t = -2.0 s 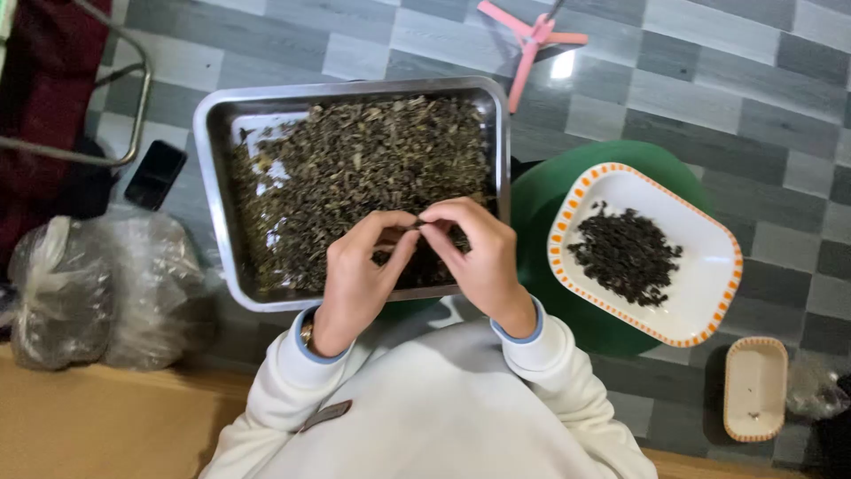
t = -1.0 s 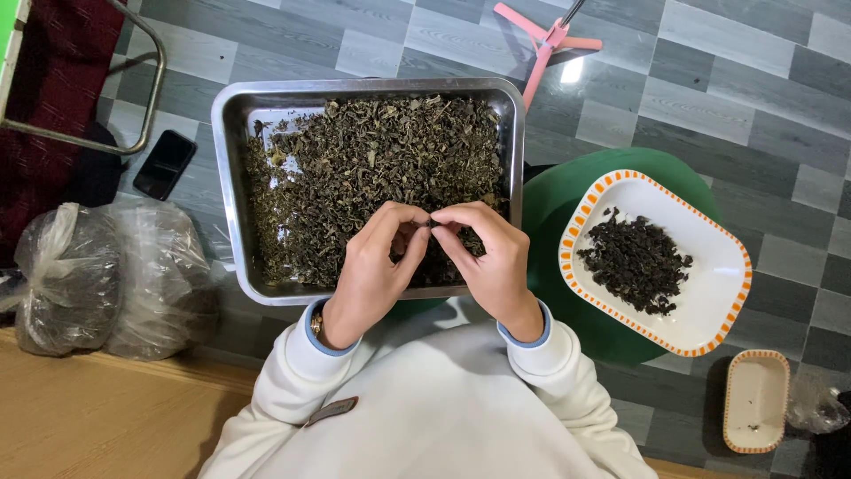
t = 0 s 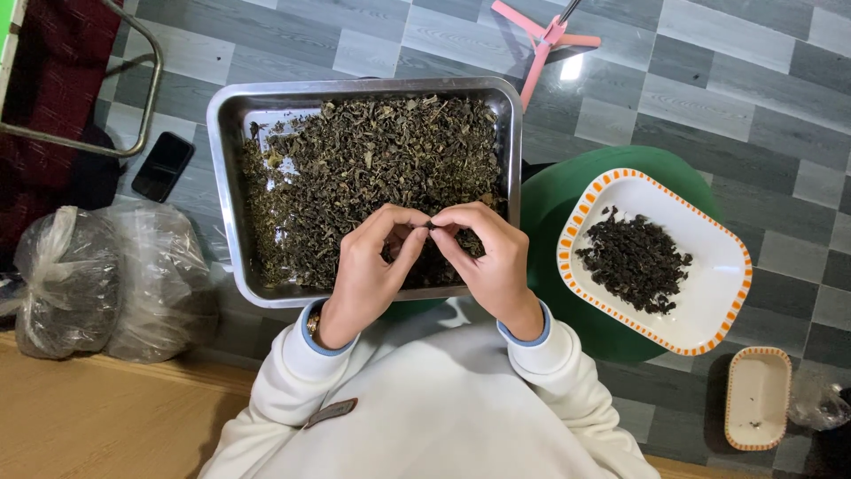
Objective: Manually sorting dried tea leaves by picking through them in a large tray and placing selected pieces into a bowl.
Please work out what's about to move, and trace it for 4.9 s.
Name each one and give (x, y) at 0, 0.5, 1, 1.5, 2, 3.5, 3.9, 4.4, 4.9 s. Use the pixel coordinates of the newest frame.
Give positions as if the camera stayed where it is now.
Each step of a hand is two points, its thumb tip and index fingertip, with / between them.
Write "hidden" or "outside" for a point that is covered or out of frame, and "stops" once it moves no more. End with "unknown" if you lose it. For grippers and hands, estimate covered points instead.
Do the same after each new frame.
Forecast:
left hand: (418, 228)/(426, 222) (418, 228)/(427, 221) (417, 225)/(426, 217) (414, 229)/(415, 223) (416, 257)/(416, 245) (375, 252)/(355, 205) (378, 248)/(358, 209) (396, 246)/(381, 200) (404, 241)/(394, 201)
right hand: (437, 224)/(432, 221) (437, 221)/(429, 212) (439, 222)/(430, 216) (435, 223)/(423, 220) (470, 249)/(465, 249) (411, 219)/(419, 176) (412, 204)/(410, 176) (413, 201)/(411, 184) (436, 191)/(426, 180)

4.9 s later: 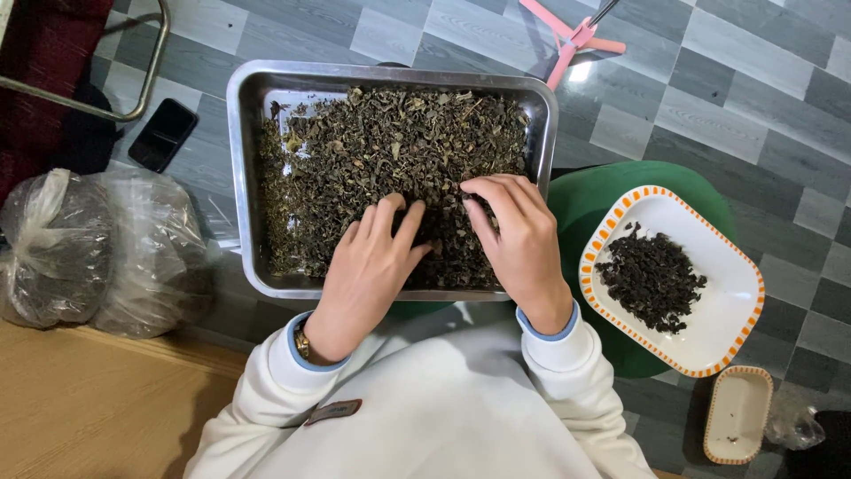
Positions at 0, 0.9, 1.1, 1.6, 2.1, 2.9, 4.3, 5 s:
left hand: (425, 244)/(419, 203) (427, 244)/(409, 224) (430, 248)/(411, 225) (423, 236)/(415, 220) (429, 246)/(430, 250) (384, 198)/(379, 182) (379, 205)/(378, 208) (387, 226)/(384, 229)
right hand: (468, 197)/(461, 185) (440, 206)/(443, 200) (439, 206)/(442, 204) (438, 216)/(442, 219) (442, 242)/(443, 245) (686, 308)/(697, 303) (456, 198)/(467, 185) (446, 201)/(450, 184)

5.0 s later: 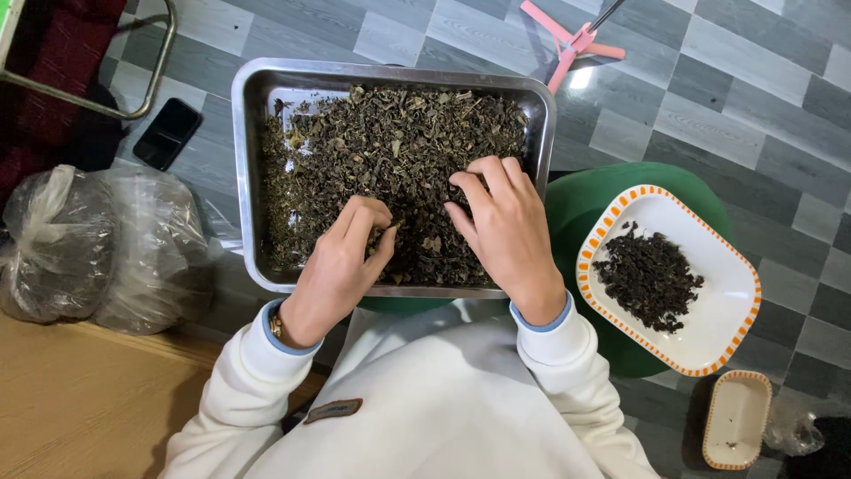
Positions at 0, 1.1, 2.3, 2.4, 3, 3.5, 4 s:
left hand: (390, 224)/(387, 226) (390, 220)/(386, 228) (454, 203)/(450, 206) (445, 196)/(447, 209) (419, 221)/(413, 212) (423, 225)/(423, 214) (418, 238)/(424, 219)
right hand: (447, 200)/(451, 184) (446, 189)/(450, 183) (466, 192)/(463, 191) (463, 195)/(462, 193) (457, 215)/(463, 211) (445, 221)/(454, 213) (437, 232)/(443, 218)

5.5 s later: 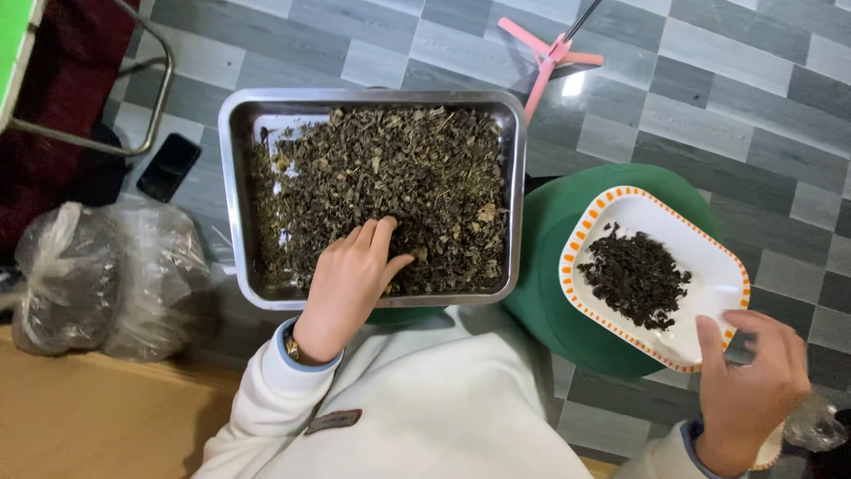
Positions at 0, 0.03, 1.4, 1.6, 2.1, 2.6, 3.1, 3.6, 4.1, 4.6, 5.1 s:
white bowl with orange-striped rim: (654, 278) (654, 278) (654, 278) (654, 278) (654, 278) (620, 267) (606, 246) (610, 250) (608, 249) (632, 254) (632, 254)
round green stool: (618, 269) (618, 269) (618, 269) (618, 269) (618, 269) (603, 255) (605, 241) (606, 241) (616, 243) (619, 251) (619, 251)
left hand: (404, 255)/(386, 226) (403, 254)/(385, 227) (397, 244)/(390, 218) (396, 243)/(392, 220) (399, 247)/(394, 230) (508, 362)/(502, 302) (530, 335)/(508, 278) (520, 339)/(505, 283) (540, 342)/(509, 286) (474, 363)/(487, 340) (408, 244)/(385, 223)
right hand: (706, 325)/(729, 323) (709, 324)/(735, 322) (715, 290)/(741, 264) (731, 296)/(755, 274) (787, 288)/(787, 279) (732, 259)/(696, 241) (723, 259)/(699, 240) (708, 265)/(701, 241) (707, 245)/(711, 222) (831, 313)/(850, 287) (451, 244)/(455, 224)

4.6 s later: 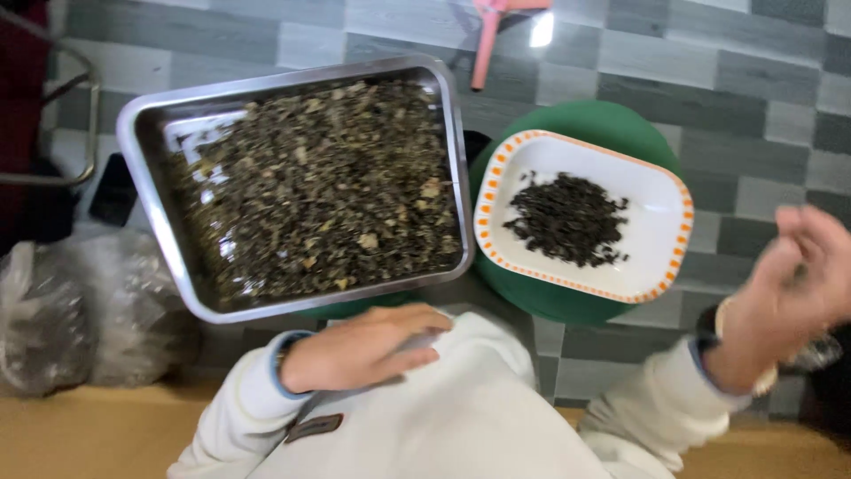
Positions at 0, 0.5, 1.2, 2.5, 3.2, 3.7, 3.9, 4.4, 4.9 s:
white bowl with orange-striped rim: (584, 217) (584, 217) (584, 217) (567, 219) (569, 244) (560, 230) (561, 232) (592, 236) (592, 236)
left hand: (428, 355)/(445, 328) (350, 243)/(322, 227) (437, 370)/(444, 336) (489, 332)/(481, 262) (482, 334)/(449, 330) (501, 324)/(469, 277) (474, 340)/(459, 306) (373, 291)/(366, 287) (355, 185)/(354, 169)
right hand: (790, 245)/(803, 215) (383, 239)/(381, 218) (721, 184)/(729, 171) (667, 235)/(669, 208) (668, 189)/(668, 164) (653, 162)/(646, 142) (683, 162)/(663, 146) (657, 275)/(659, 295) (438, 264)/(435, 267)

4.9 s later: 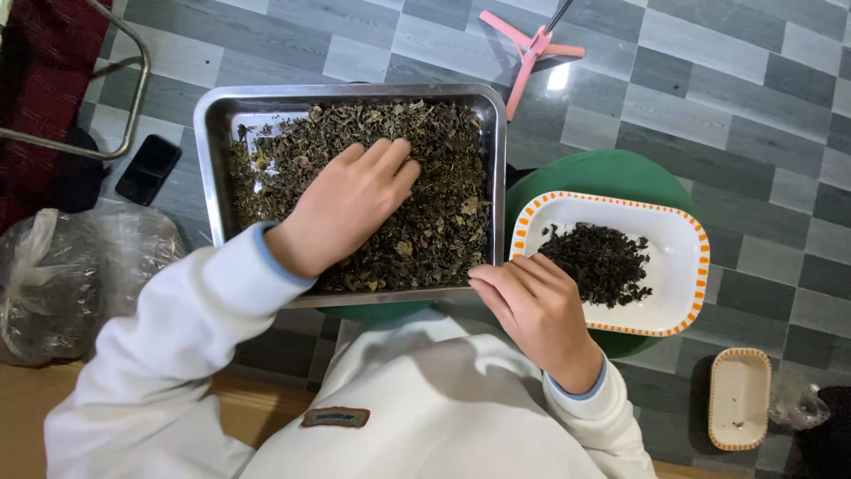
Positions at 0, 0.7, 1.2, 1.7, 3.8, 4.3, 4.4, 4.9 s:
left hand: (395, 188)/(398, 174) (387, 162)/(398, 161) (395, 205)/(392, 196) (381, 221)/(384, 213) (408, 238)/(409, 221) (410, 242)/(408, 225) (408, 241)/(407, 225) (393, 238)/(389, 226)
right hand: (475, 270)/(471, 273) (493, 270)/(493, 265) (480, 262)/(478, 256) (451, 268)/(452, 259) (656, 40)/(676, 38) unknown

